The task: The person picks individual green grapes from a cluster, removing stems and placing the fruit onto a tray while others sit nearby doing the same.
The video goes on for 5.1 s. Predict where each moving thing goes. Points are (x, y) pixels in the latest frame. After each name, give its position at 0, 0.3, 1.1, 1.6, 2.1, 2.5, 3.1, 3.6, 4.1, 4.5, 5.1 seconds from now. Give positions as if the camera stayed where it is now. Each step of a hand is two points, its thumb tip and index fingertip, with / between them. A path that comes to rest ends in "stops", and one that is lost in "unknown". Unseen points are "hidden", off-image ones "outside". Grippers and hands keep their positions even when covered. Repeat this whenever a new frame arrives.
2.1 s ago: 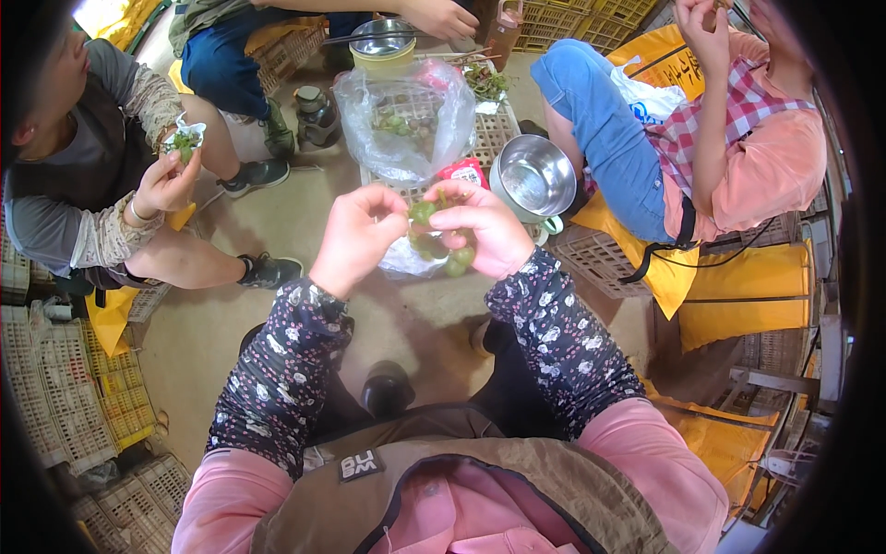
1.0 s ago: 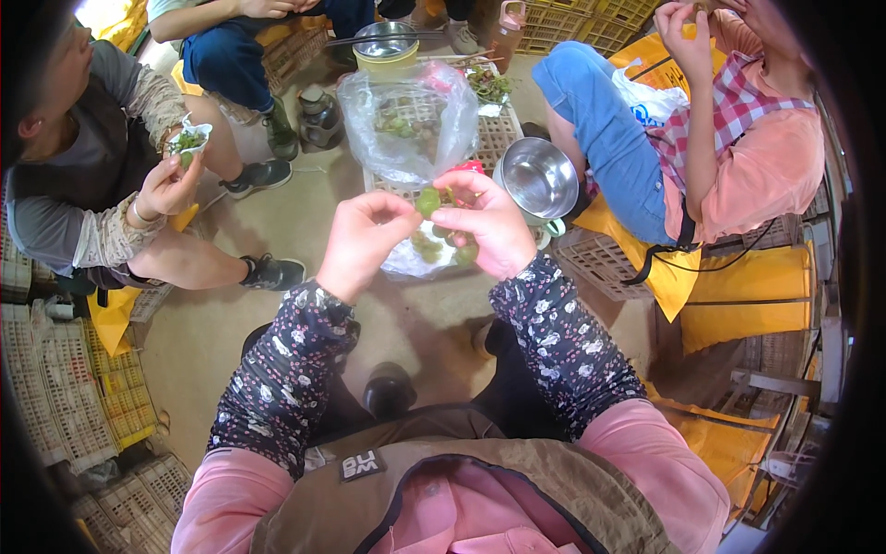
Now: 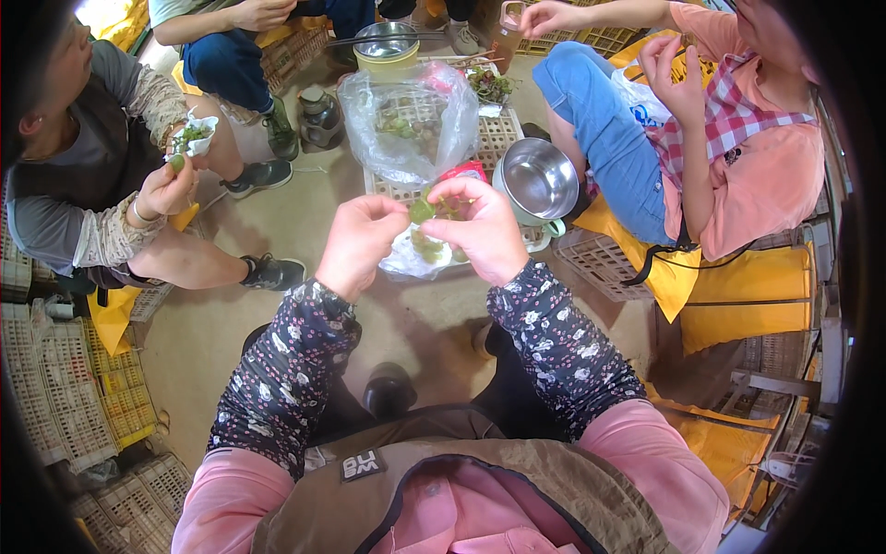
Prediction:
small cluster of green grapes: (446, 212) (444, 231) (442, 231) (444, 232) (444, 224) (442, 231) (443, 244) (445, 243) (446, 244) stops
large green grape: (421, 211) (421, 209) (422, 214) (423, 211) (422, 215) (422, 219) (422, 230) (423, 223) (421, 225) (421, 230) (419, 236)
left hand: (407, 216)/(407, 217) (405, 215)/(404, 217) (405, 225)/(403, 223) (405, 219)/(403, 213) (406, 222)/(406, 213) (404, 225)/(402, 221) (405, 238)/(404, 235) (409, 228)/(408, 222) (406, 228)/(407, 223) (404, 231)/(403, 228) (404, 228)/(406, 230)
right hand: (426, 230)/(432, 201) (432, 220)/(436, 197) (432, 210)/(433, 199) (430, 214)/(433, 197) (426, 221)/(431, 204) (424, 225)/(429, 207) (429, 235)/(426, 218) (429, 226)/(429, 211) (424, 228)/(427, 212) (423, 237)/(423, 219) (432, 244)/(428, 226)

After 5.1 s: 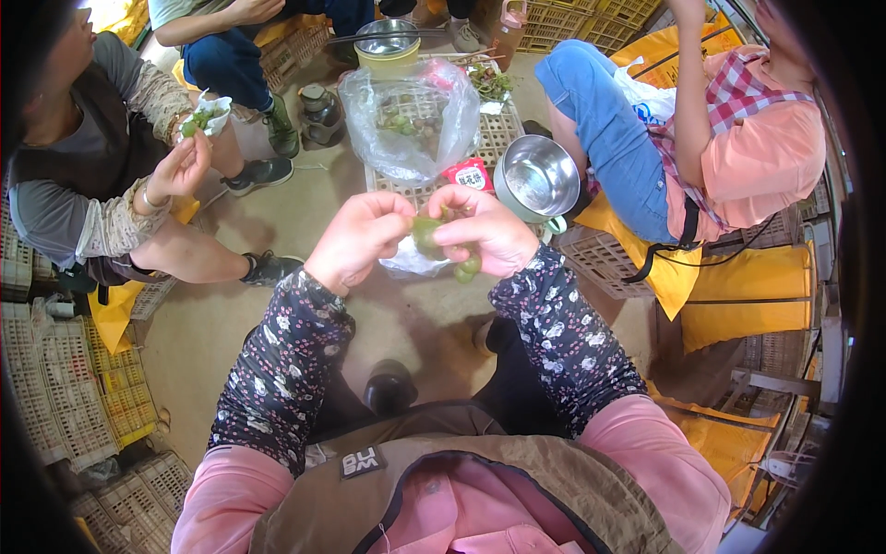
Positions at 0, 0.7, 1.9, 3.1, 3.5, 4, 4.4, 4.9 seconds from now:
small cluster of green grapes: (448, 241) (450, 231) (447, 227) (456, 209) (457, 205) (467, 202) (464, 196) (476, 194)
large green grape: (425, 229) (429, 210) (422, 206) (437, 188) (442, 188) (451, 191) (452, 189) (461, 186)
left hand: (410, 221)/(412, 222) (413, 212)/(412, 212) (412, 212)/(413, 216) (410, 220)/(417, 208) (417, 215)/(422, 203) (424, 204)/(430, 196) (427, 203)/(432, 198) (411, 242)/(426, 226)
right hand: (439, 236)/(434, 218) (442, 215)/(443, 196) (433, 216)/(433, 200) (436, 213)/(448, 187) (440, 211)/(449, 189) (445, 214)/(456, 195) (442, 211)/(458, 190) (450, 207)/(471, 188)

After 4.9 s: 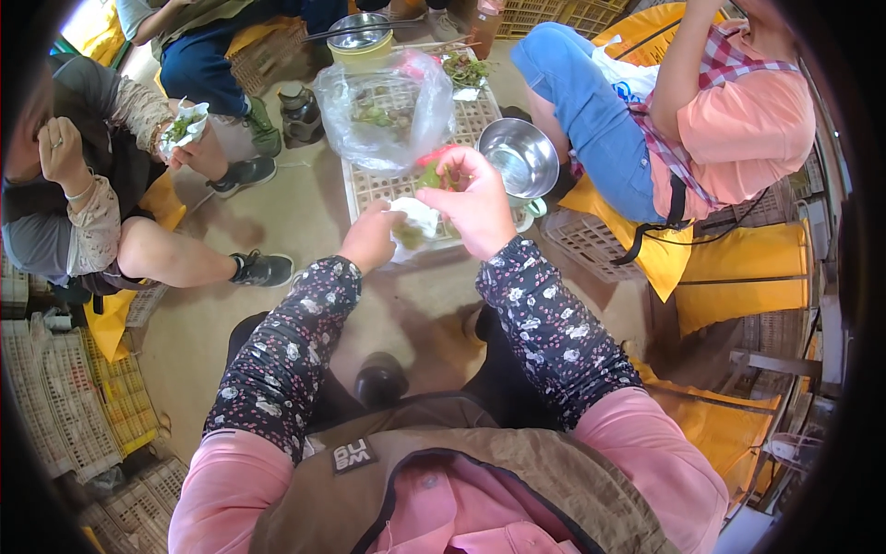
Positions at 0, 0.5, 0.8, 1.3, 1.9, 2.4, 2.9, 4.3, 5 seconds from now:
small cluster of green grapes: (447, 181) (451, 181) (437, 186) (430, 187) (424, 218) (440, 188) (425, 217) (486, 224) (472, 224)
large green grape: (432, 175) (436, 175) (421, 182) (406, 192) (398, 198) (385, 231) hidden hidden hidden
left hand: (390, 233)/(404, 217) (393, 218)/(400, 204) (409, 198)/(411, 191) (405, 208)/(401, 191) (389, 200)/(386, 191) (374, 234)/(371, 217) (309, 498)/(360, 493) (378, 246)/(378, 243) (381, 210)/(383, 192)
right hand: (422, 196)/(442, 176) (426, 197)/(443, 176) (414, 204)/(428, 182) (412, 194)/(426, 183) (420, 186)/(432, 177) (422, 199)/(425, 193) (422, 223)/(420, 208) (469, 178)/(449, 162) (466, 175)/(441, 157)

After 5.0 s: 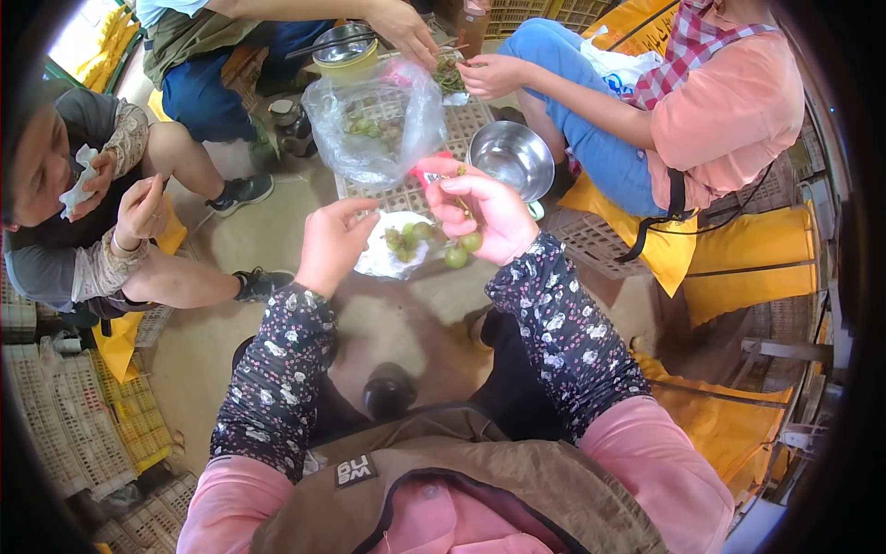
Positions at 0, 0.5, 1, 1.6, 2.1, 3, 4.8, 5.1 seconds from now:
small cluster of green grapes: (460, 235) (448, 235) (444, 236) (458, 233) (458, 239) (460, 229) (421, 216) (423, 218)
left hand: (371, 225)/(373, 207) (384, 230)/(390, 208) (377, 228)/(384, 212) (355, 315)/(533, 362) (352, 403)/(569, 465) (353, 200)/(374, 212) (397, 233)/(400, 202) (399, 231)/(402, 201)
right hand: (450, 186)/(424, 169) (432, 195)/(406, 181) (429, 196)/(405, 180) (450, 184)/(426, 170) (447, 189)/(430, 178) (449, 189)/(428, 176) (411, 218)/(407, 204) (411, 221)/(409, 201)

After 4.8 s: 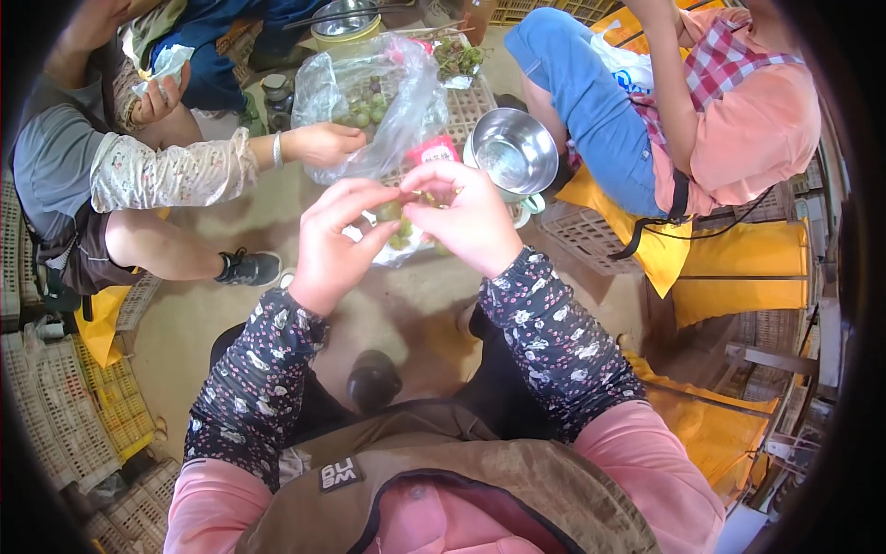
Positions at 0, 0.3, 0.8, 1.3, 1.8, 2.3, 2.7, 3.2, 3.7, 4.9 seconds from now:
small cluster of green grapes: (419, 208) (422, 210) (427, 208) (421, 220) (437, 227) (429, 235) (424, 227) (430, 227) stops
small brownish-green grape: (389, 211) (389, 212) (390, 212) (383, 217) (373, 201) (383, 196) (388, 196) (401, 213) (402, 211) (411, 218)
left hand: (391, 225)/(397, 192) (394, 223)/(400, 191) (398, 220)/(400, 195) (393, 225)/(397, 203) (366, 208)/(379, 183) (365, 207)/(367, 186) (370, 206)/(373, 196) (383, 214)/(385, 206) (384, 214)/(383, 207) (396, 221)/(395, 210)
right hand: (408, 210)/(405, 194) (408, 214)/(407, 191) (409, 213)/(414, 188) (407, 216)/(410, 196) (422, 199)/(409, 186) (401, 212)/(392, 186) (399, 214)/(393, 184) (411, 226)/(409, 202) (412, 224)/(409, 199) (416, 234)/(415, 208)

